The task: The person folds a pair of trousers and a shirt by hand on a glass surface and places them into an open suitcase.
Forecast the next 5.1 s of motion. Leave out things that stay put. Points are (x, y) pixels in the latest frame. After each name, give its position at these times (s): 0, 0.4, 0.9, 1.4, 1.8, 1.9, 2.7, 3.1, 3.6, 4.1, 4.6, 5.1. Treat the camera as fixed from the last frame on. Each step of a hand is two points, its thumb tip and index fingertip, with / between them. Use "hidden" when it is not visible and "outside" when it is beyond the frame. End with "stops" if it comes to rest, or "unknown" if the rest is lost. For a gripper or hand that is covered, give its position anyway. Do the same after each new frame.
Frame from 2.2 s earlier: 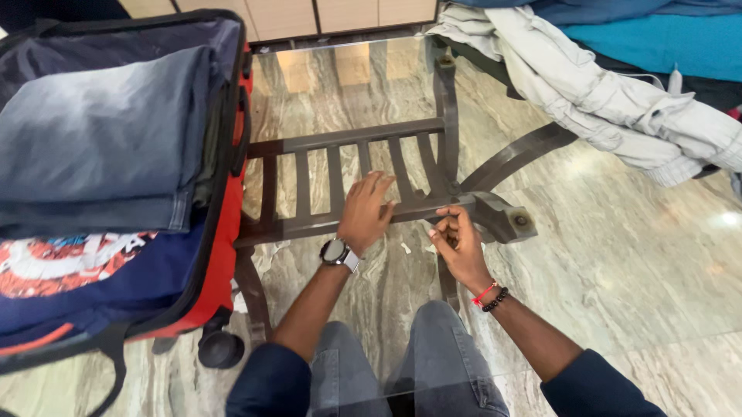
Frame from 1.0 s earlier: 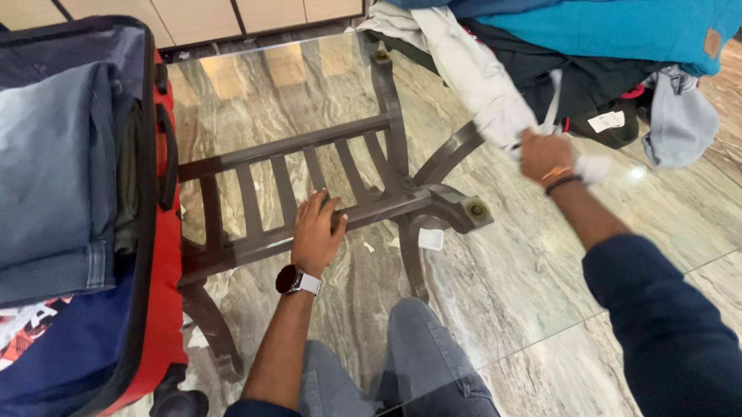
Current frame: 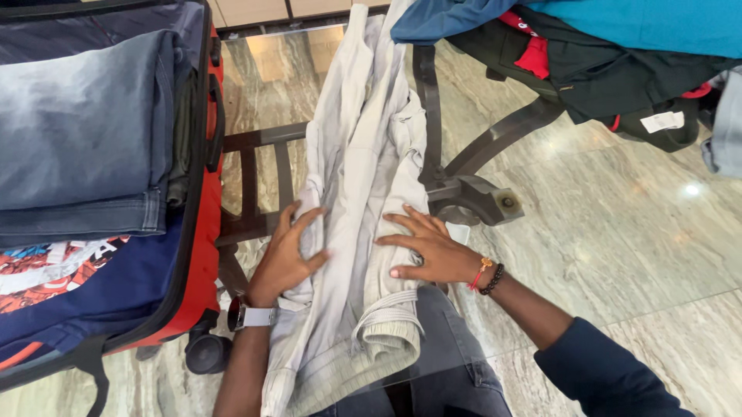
light grey cargo trousers: (354, 220) (376, 217) (393, 217) (377, 225) (337, 226) (315, 231) (316, 226) (466, 228) (467, 250) (455, 251) (452, 259) (452, 267)
left hand: (326, 256)/(322, 210) (267, 250)/(282, 220) (432, 343)/(425, 292) (449, 390)/(441, 348) (321, 376)/(311, 356) (261, 386)/(253, 355) (337, 393)/(335, 330) (338, 343)/(383, 301) (287, 360)/(299, 297) (352, 234)/(352, 201) (329, 232)/(326, 211) (320, 230)/(319, 221)
right hand: (394, 276)/(383, 243) (472, 256)/(473, 252) (529, 210)/(534, 198) (464, 167)/(460, 145) (371, 130)/(404, 89) (304, 132)/(321, 93) (378, 166)/(366, 134) (578, 242)/(587, 211) (587, 254)/(627, 216) (656, 163)/(615, 178) (737, 163)/outside (689, 189)/(739, 179)

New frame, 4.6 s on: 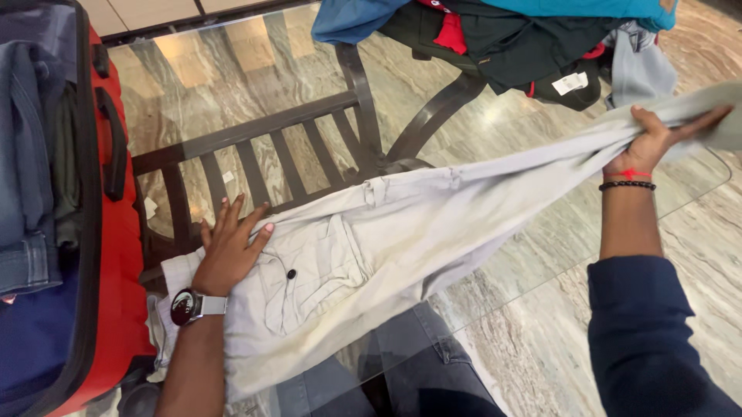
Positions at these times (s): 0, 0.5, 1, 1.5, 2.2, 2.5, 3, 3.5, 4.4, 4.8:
light grey cargo trousers: (400, 237) (402, 246) (408, 244) (428, 239) (406, 253) (424, 245) (419, 262) (412, 258) (424, 269) (433, 262)
left hand: (271, 228)/(266, 206) (260, 227)/(259, 218) (235, 214)/(234, 213) (232, 214)/(230, 220) (232, 236)/(221, 246) (234, 263)/(209, 263) (199, 286)/(201, 274) (178, 279)/(195, 275) (232, 228)/(216, 244) (180, 254)/(189, 257)
right hand: (644, 112)/(670, 101) (608, 141)/(648, 127) (726, 143)/outside outside (657, 178)/(696, 171) outside outside (713, 169)/(689, 164) (736, 157)/outside outside

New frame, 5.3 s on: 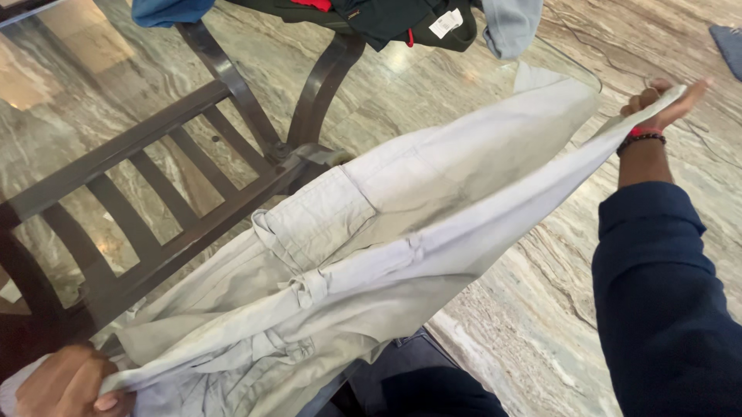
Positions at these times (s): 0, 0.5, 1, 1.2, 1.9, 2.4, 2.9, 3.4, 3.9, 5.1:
light grey cargo trousers: (359, 261) (347, 251) (344, 260) (346, 264) (346, 252) (344, 254) (352, 251) (337, 253) (294, 278) (275, 279)
left hand: (101, 368)/(100, 369) (87, 370)/(101, 358) (101, 336)/(108, 348) (118, 304)/(113, 322) (95, 306)/(94, 319) (121, 306)/(111, 315) (195, 340)/(209, 314) (297, 329)/(299, 301) (150, 359)/(187, 336) (161, 351)/(104, 337)
right hand: (655, 71)/(651, 71) (541, 82)/(534, 71) (561, 62)/(560, 58) (547, 66)/(555, 54) (607, 21)/(597, 14) (557, 73)/(571, 66) (550, 90)/(586, 74) (489, 44)/(506, 31) outside/(162, 383) (377, 206)/(359, 157)

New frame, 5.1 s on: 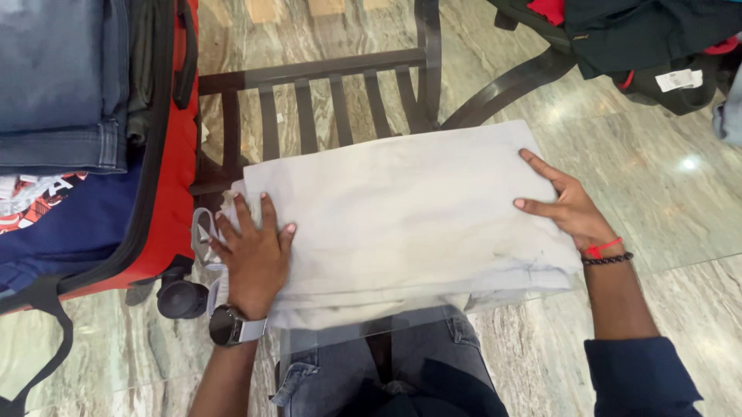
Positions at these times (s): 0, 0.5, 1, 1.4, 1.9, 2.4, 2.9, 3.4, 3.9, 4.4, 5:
light grey cargo trousers: (394, 220) (406, 167) (410, 167) (359, 167) (336, 178) (334, 182) (346, 176) (272, 21) outside outside outside
left hand: (290, 226)/(263, 193) (319, 173)/(296, 135) (422, 170)/(403, 125) (309, 98)/(335, 88) (272, 151)/(255, 112) (286, 151)/(244, 141) (305, 181)/(271, 116) outside (32, 41)/outside outside outside
right hand: (515, 207)/(520, 155) (514, 158)/(525, 107) (529, 158)/(533, 99) (402, 101)/(411, 35) (285, 187)/(281, 176) (331, 155)/(337, 114) (365, 123)/(373, 87) (416, 97)/(418, 86) (404, 111)/(411, 88) (399, 118)/(406, 94) (397, 119)/(402, 93)

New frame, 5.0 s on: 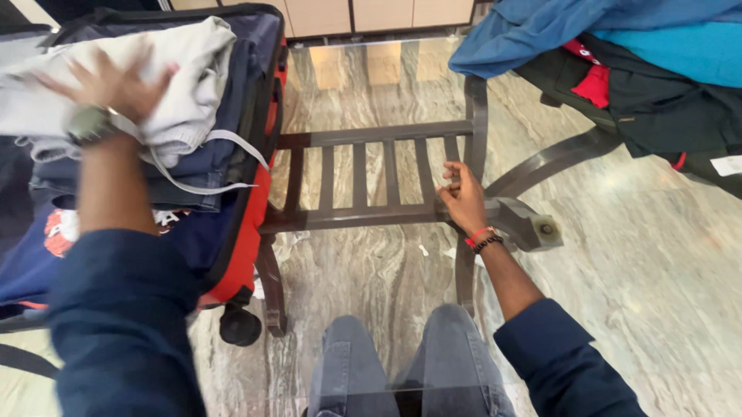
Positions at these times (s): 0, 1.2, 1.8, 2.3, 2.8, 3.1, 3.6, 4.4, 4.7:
light grey cargo trousers: (128, 90) (154, 83) (126, 82) (121, 85) (138, 96) (123, 88) (125, 87) (123, 71) (121, 82)
folded blue jeans: (191, 176) (191, 176) (191, 176) (191, 176) (191, 176) (191, 176) (180, 177) (180, 128) (180, 135)
left hand: (173, 74)/(143, 38) (126, 87)/(94, 75) (229, 93)/(221, 63) (232, 127)/(238, 98) (206, 174)/(204, 140) (213, 158)/(208, 132) (169, 194)/(166, 116) (175, 138)/(191, 72) (177, 138)/(192, 78)
right hand: (440, 189)/(447, 165) (436, 193)/(442, 169) (439, 191)/(444, 167) (438, 192)/(445, 167) (429, 194)/(433, 168) stops

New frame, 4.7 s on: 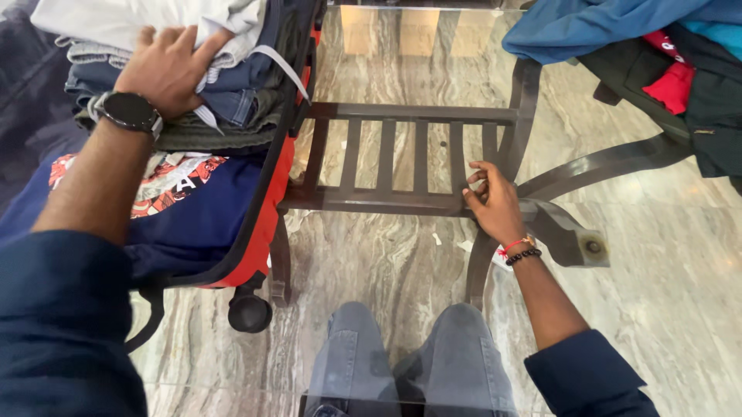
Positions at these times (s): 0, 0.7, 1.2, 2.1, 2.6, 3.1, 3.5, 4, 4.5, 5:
light grey cargo trousers: (151, 25) (188, 42) (162, 20) outside outside (170, 11) stops
folded blue jeans: (209, 93) (219, 128) (198, 94) (190, 74) (187, 27) (184, 74) stops
open red suitcase: (139, 139) (139, 139) (139, 139) (139, 139) (139, 139) (139, 139) (139, 139) (83, 147) (94, 179) (101, 162)
left hand: (204, 95)/(226, 28) (223, 151)/(232, 64) (217, 120)/(238, 47) (218, 88)/(247, 70) (221, 50)/(253, 26) (261, 127)/(252, 96) (242, 231)/(209, 215) (245, 243)/(221, 264) (247, 291)/(223, 323) (192, 207)/(168, 163)
right hand: (466, 192)/(473, 164) (463, 193)/(468, 166) (464, 197)/(467, 169) (462, 203)/(463, 176) (464, 207)/(465, 180) (455, 210)/(457, 185) (451, 211)/(453, 185) (453, 201)/(454, 177) stops

